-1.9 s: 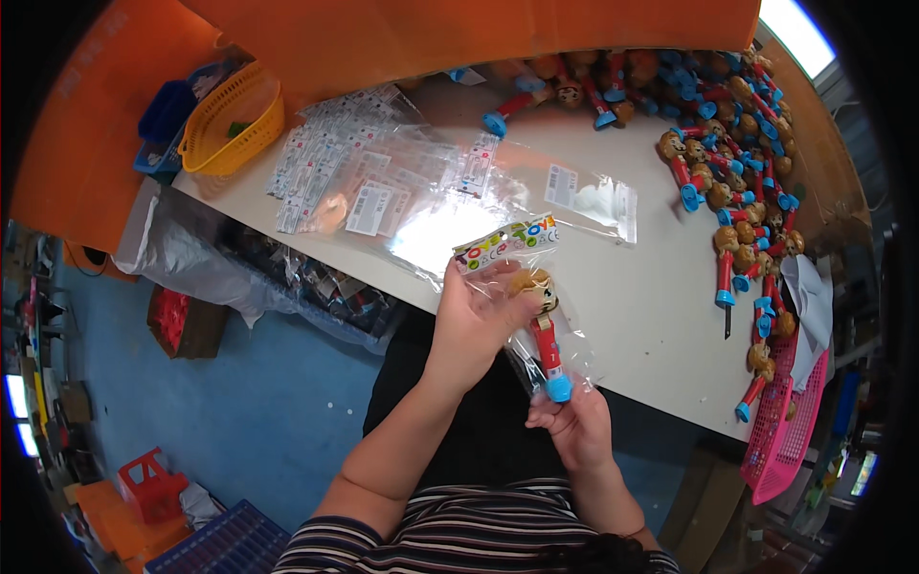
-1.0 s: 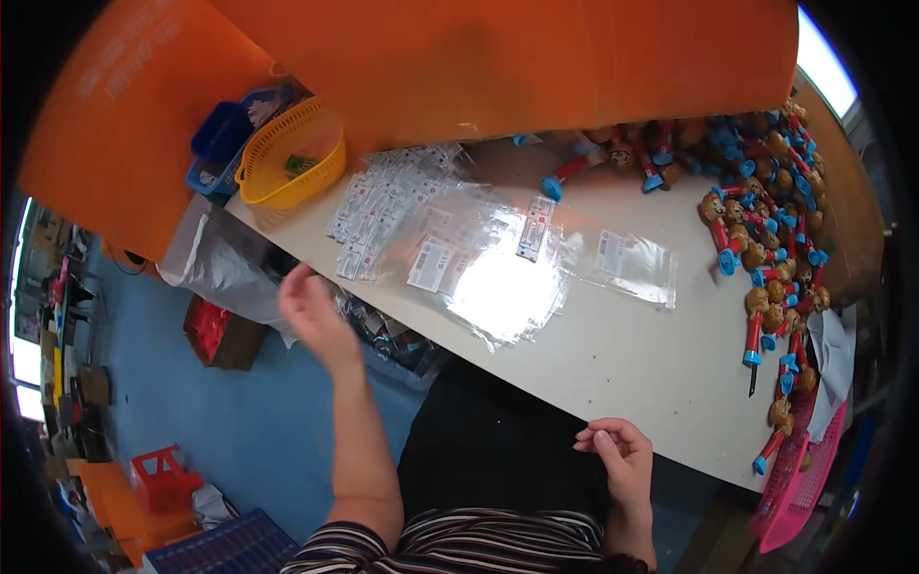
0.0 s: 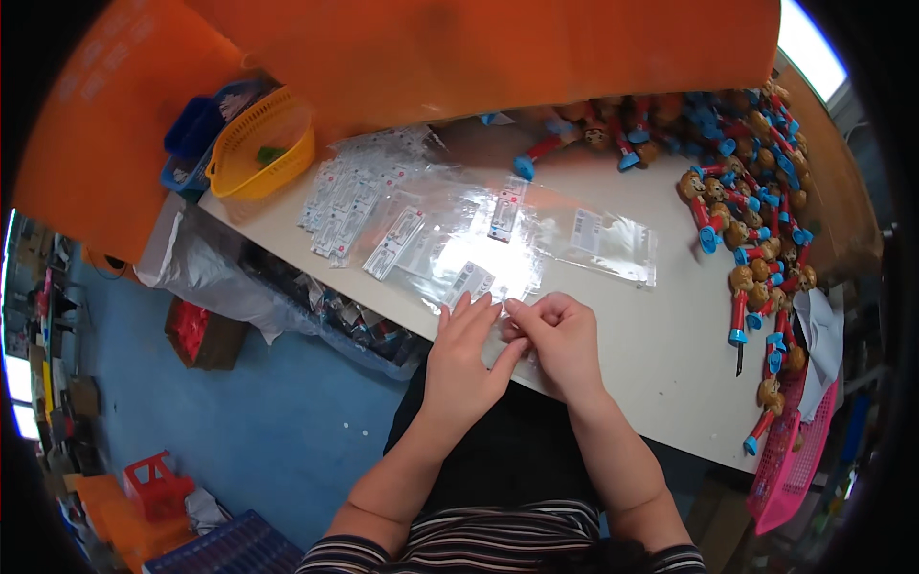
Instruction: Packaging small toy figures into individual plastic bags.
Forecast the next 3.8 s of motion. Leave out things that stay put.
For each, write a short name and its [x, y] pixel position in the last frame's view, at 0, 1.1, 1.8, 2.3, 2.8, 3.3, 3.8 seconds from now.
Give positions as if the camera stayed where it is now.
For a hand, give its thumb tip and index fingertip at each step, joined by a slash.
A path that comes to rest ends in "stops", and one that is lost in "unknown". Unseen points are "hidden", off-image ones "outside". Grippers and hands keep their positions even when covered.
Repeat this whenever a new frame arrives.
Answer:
clear plastic bag with barcode label: [468, 286] [496, 279] [493, 283] [508, 292] [510, 315] [559, 302] [533, 308]
red toy figure with brown head and blue base: [699, 211] [688, 266] [630, 332] [592, 365] [596, 365] [598, 375] [583, 376]
red toy figure with brown head and blue base: hidden [667, 213] [688, 255] stops
left hand: [518, 344]/[499, 308] [509, 333]/[512, 323] [513, 331]/[512, 321] [530, 335]/[531, 330] [549, 357]/[549, 348] [575, 358]/[578, 351] [562, 338]/[563, 331]
right hand: [513, 306]/[516, 319] [684, 313]/[694, 294] [632, 380]/[642, 363] [611, 399]/[622, 383] [604, 405]/[616, 388] [604, 399]/[611, 394] [587, 399]/[600, 389]

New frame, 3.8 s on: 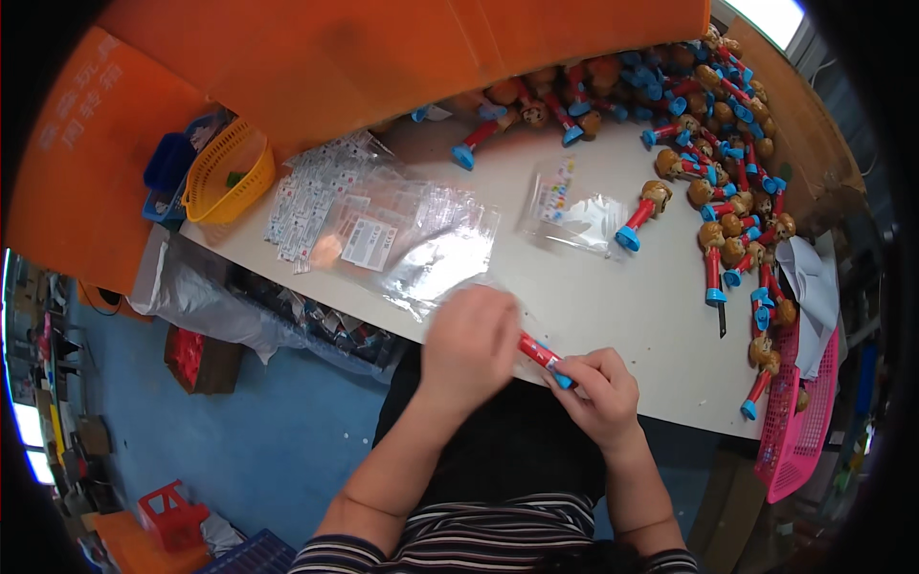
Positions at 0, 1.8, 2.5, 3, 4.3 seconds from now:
clear plastic bag with barcode label: [471, 284] [463, 282] [440, 293] [447, 289] [470, 271]
red toy figure with brown head and blue base: [531, 347] [458, 290] [448, 310] [444, 309] [481, 294]
left hand: [512, 314]/[510, 306] [506, 352]/[505, 344] [490, 343]/[487, 337] [492, 347]/[490, 343] [483, 343]/[480, 334]
right hand: [552, 376]/[562, 364] [500, 356]/[513, 327] [506, 371]/[510, 357] [503, 373]/[502, 351] [507, 349]/[515, 355]

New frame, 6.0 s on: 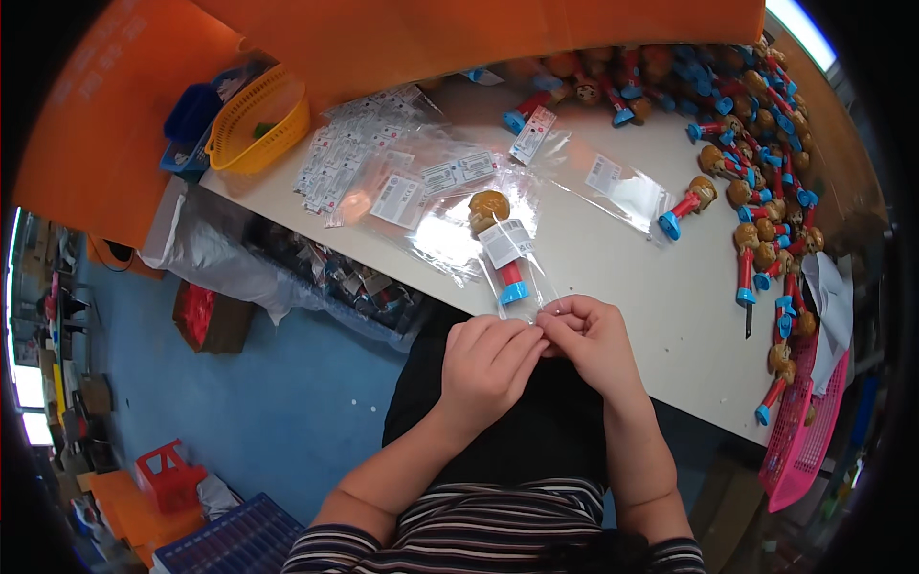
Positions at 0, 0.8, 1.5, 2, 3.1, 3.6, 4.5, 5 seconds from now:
clear plastic bag with barcode label: [501, 241] [516, 234] [527, 233] [548, 237] [533, 239] [539, 249] [522, 249] [516, 257]
red toy figure with brown head and blue base: [501, 250] [518, 242] [528, 244] [553, 244] [537, 243] [544, 260] [526, 259] [525, 269]
left hand: [535, 346]/[536, 333] [513, 350]/[505, 345] [552, 343]/[552, 331] [326, 226]/[331, 235] [522, 309]/[519, 299] [538, 322]/[533, 314] [549, 323]/[541, 321] [543, 334]/[536, 334]
right hand: [542, 316]/[539, 318] [558, 304]/[555, 312] [561, 313]/[561, 315] [587, 308]/[590, 311] [577, 319]/[582, 318] [561, 351]/[574, 334] [549, 325]/[570, 302] [554, 332]/[564, 317]

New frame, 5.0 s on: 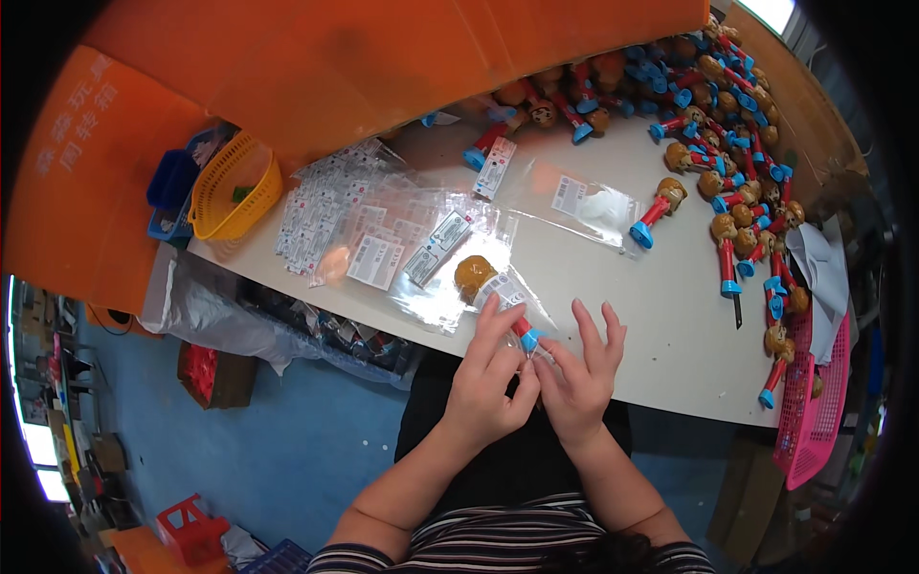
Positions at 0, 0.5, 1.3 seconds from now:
clear plastic bag with barcode label: [492, 294] [498, 299] [478, 308]
red toy figure with brown head and blue base: [503, 304] [510, 309] [490, 320]
left hand: [527, 364]/[519, 365] [526, 381]/[524, 377] [507, 425]/[505, 379]
right hand: [541, 359]/[547, 344] [545, 356]/[574, 342] [581, 363]/[572, 346]

